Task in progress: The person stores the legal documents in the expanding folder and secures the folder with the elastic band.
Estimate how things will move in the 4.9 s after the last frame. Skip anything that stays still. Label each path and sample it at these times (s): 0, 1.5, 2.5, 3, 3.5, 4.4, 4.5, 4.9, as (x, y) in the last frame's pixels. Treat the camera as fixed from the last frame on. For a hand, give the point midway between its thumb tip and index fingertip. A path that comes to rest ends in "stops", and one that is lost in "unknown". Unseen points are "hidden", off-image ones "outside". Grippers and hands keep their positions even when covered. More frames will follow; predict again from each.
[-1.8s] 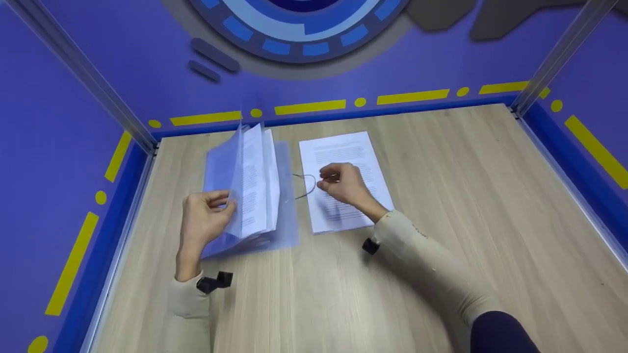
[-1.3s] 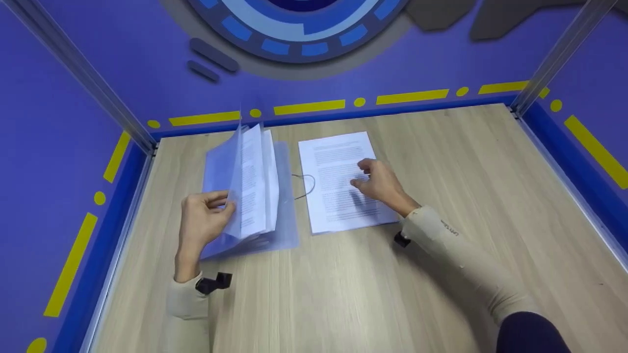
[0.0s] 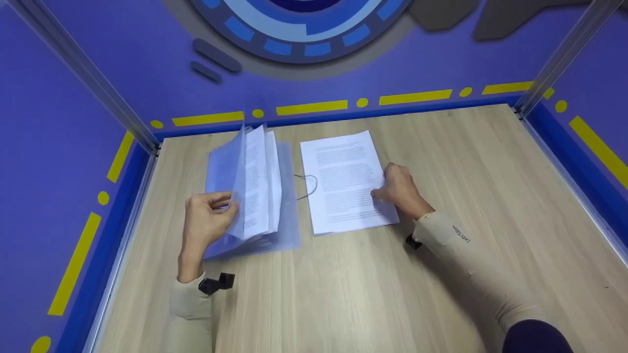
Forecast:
stack of white printed documents: (347, 181) (349, 181) (352, 179) (358, 178) (363, 175) (336, 176) (332, 176) (328, 175)
right hand: (382, 191) (383, 190) (392, 185) (398, 186) (402, 184) (377, 185) (375, 185) (371, 183)

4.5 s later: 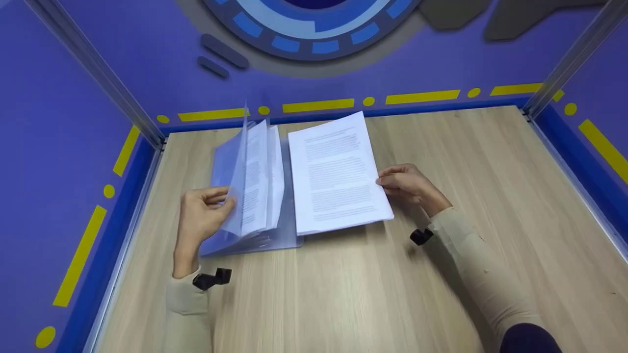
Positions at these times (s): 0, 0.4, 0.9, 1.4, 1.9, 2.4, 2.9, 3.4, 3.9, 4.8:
stack of white printed documents: (338, 175) (333, 173) (322, 177) (312, 179) (311, 177) (309, 176) (304, 179) (300, 182) (297, 183) (289, 184)
right hand: (380, 184) (376, 183) (364, 184) (352, 184) (351, 181) (349, 179) (340, 185) (328, 191) (320, 192) (302, 195)

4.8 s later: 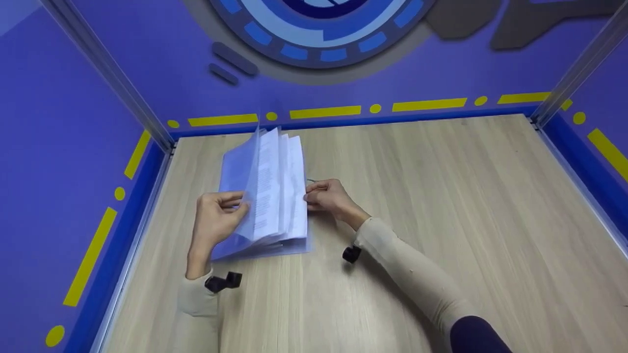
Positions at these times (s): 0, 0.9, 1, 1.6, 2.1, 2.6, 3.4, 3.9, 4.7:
thin dark elastic cord loop: (312, 180) (312, 180) (312, 180) (312, 180) (312, 180) (312, 180) (312, 180) (312, 180) (325, 196)
left hand: (252, 202) (253, 202) (253, 202) (257, 204) (276, 207) (290, 208) (288, 209) (291, 218) (291, 220)
right hand: (308, 200) (296, 202) (296, 202) (301, 202) (322, 194) (335, 186) (341, 184) (340, 187) (329, 195)

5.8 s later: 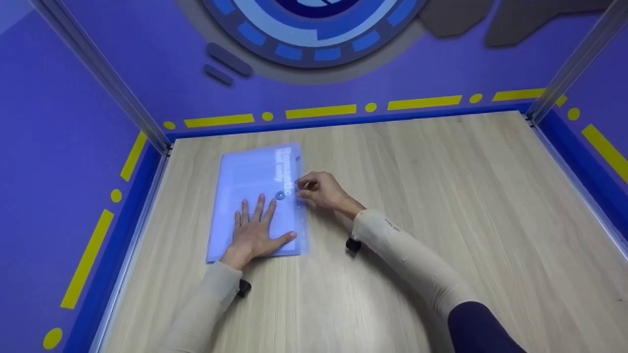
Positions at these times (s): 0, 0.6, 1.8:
thin dark elastic cord loop: (301, 189) (288, 193) hidden

